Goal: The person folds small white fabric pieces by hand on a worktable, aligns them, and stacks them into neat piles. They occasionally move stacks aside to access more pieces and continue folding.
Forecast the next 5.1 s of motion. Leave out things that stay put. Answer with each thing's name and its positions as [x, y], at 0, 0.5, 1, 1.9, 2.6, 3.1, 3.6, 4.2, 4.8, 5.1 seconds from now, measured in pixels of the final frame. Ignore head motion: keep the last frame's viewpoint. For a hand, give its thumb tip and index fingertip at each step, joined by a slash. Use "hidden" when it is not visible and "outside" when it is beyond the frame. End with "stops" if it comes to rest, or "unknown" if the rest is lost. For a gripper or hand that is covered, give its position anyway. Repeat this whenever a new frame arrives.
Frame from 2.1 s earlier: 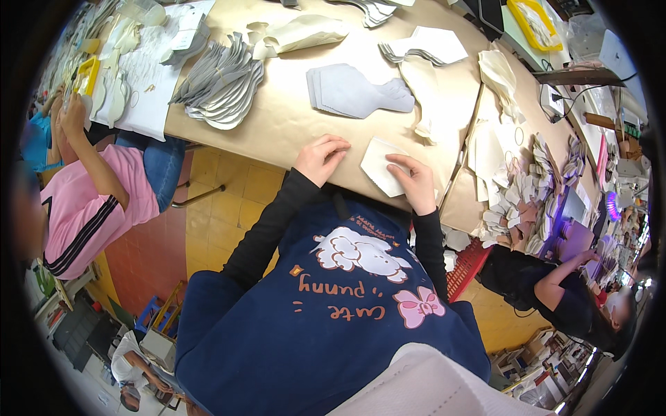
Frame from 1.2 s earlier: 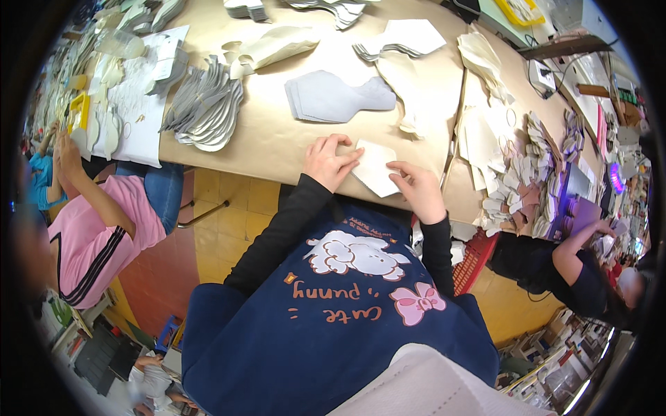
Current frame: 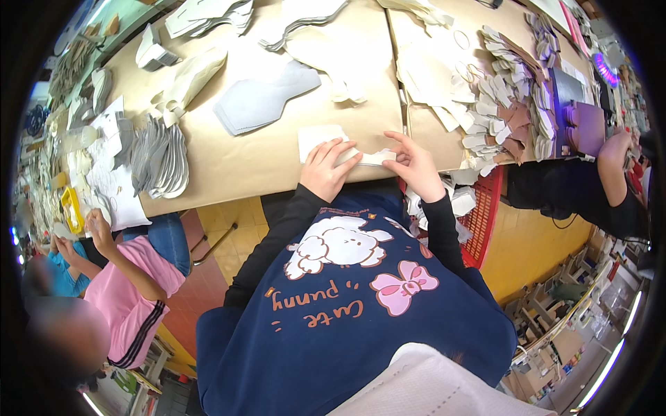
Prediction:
thin cream fabric cutout: [331, 144] [323, 147] [324, 147] [325, 148] [323, 149] [321, 148] [322, 148] [261, 144] [209, 163] [203, 166]
left hand: [346, 168]/[359, 155] [376, 166]/[381, 146] [375, 163]/[384, 152] [386, 162]/[376, 159] [385, 157]/[376, 157] [380, 157]/[374, 156] [380, 157]/[373, 156] [189, 167]/[194, 165] [159, 188]/[163, 183] [157, 206]/[159, 200]
right hand: [387, 164]/[385, 136] [398, 164]/[399, 145] [396, 165]/[394, 152] [392, 165]/[387, 160] [393, 166]/[387, 160] [398, 170]/[389, 158] [394, 177]/[389, 158] [394, 182]/[388, 157] [332, 160]/[320, 130] [309, 166]/[297, 134]

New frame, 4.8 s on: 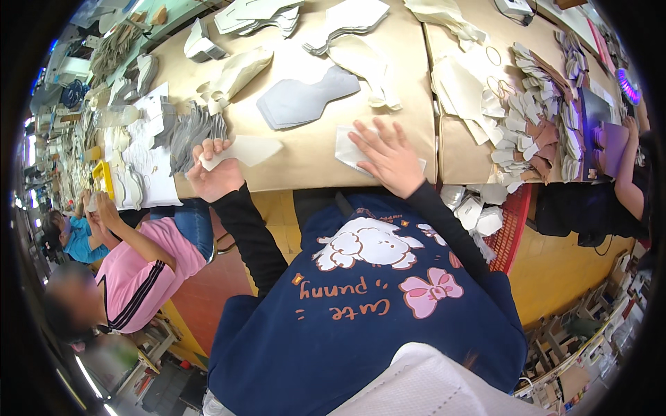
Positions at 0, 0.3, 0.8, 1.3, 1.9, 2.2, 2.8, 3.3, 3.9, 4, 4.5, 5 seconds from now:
thin cream fabric cutout: [248, 151] [243, 153] [252, 147] [280, 147] stops
thin white fabric cutout: [350, 148] [350, 148] [350, 148] [378, 155] [390, 168] [380, 156] [377, 166] [337, 147] [318, 155] [355, 178] [377, 168] [382, 159]
gray fabric cutout: hidden hidden hidden [387, 166] [381, 162] [377, 167] [378, 180] [379, 156] [367, 158] [348, 148] stops
left hand: [197, 167]/[201, 164] [192, 184]/[195, 179] [288, 151]/[283, 150] [368, 160]/[368, 143] [376, 160]/[389, 135] [380, 169]/[386, 133] [370, 171]/[377, 155] [277, 137]/[280, 133] [343, 175]/[344, 173] [412, 221]/[414, 215] [350, 174]/[354, 163] [352, 157]/[353, 143]
right hand: [365, 163]/[356, 133] [343, 167]/[334, 135] [359, 179]/[350, 157] [416, 176]/[424, 159] [402, 168]/[398, 151] [383, 172]/[386, 160] [383, 181]/[386, 177] [430, 168]/[430, 172] [418, 182]/[404, 154] [399, 181]/[379, 155] [396, 170]/[389, 151] [387, 161]/[378, 150]

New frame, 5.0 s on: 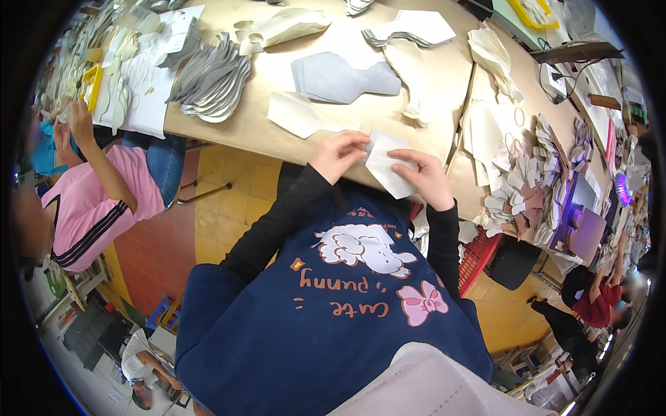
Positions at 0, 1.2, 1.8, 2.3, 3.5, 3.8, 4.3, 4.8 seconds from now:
thin white fabric cutout: [391, 166] [386, 164] [388, 161] [395, 163] [382, 153] [391, 167] stops
left hand: [363, 153]/[370, 141] [360, 157]/[367, 148] [364, 152]/[373, 140] [376, 164]/[390, 159] [402, 185]/[424, 183] [394, 185]/[411, 158] [385, 184]/[390, 146] [391, 165]/[399, 135]
right hand: [395, 170]/[390, 156] [390, 164]/[386, 151] [406, 177]/[402, 170] [417, 182]/[418, 167] [421, 200]/[436, 177] [405, 203]/[430, 177] [382, 194]/[407, 159] [382, 192]/[393, 158]

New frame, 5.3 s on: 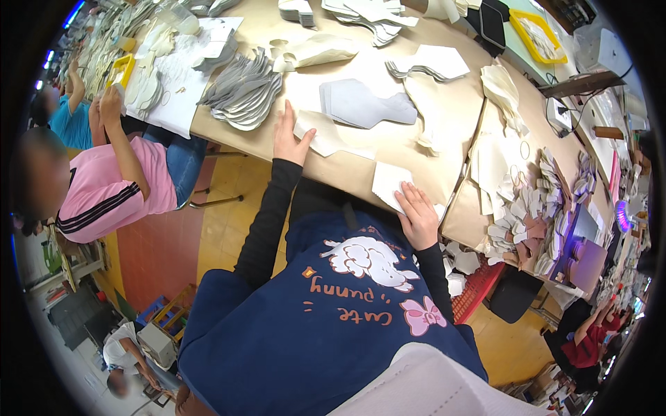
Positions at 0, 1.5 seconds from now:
thin cream fabric cutout: [325, 135] [442, 192]
thin white fabric cutout: [394, 187] [316, 154]
left hand: [315, 132]/[294, 103] [344, 113]/[352, 92]
right hand: [400, 210]/[398, 192] [454, 203]/[462, 193]

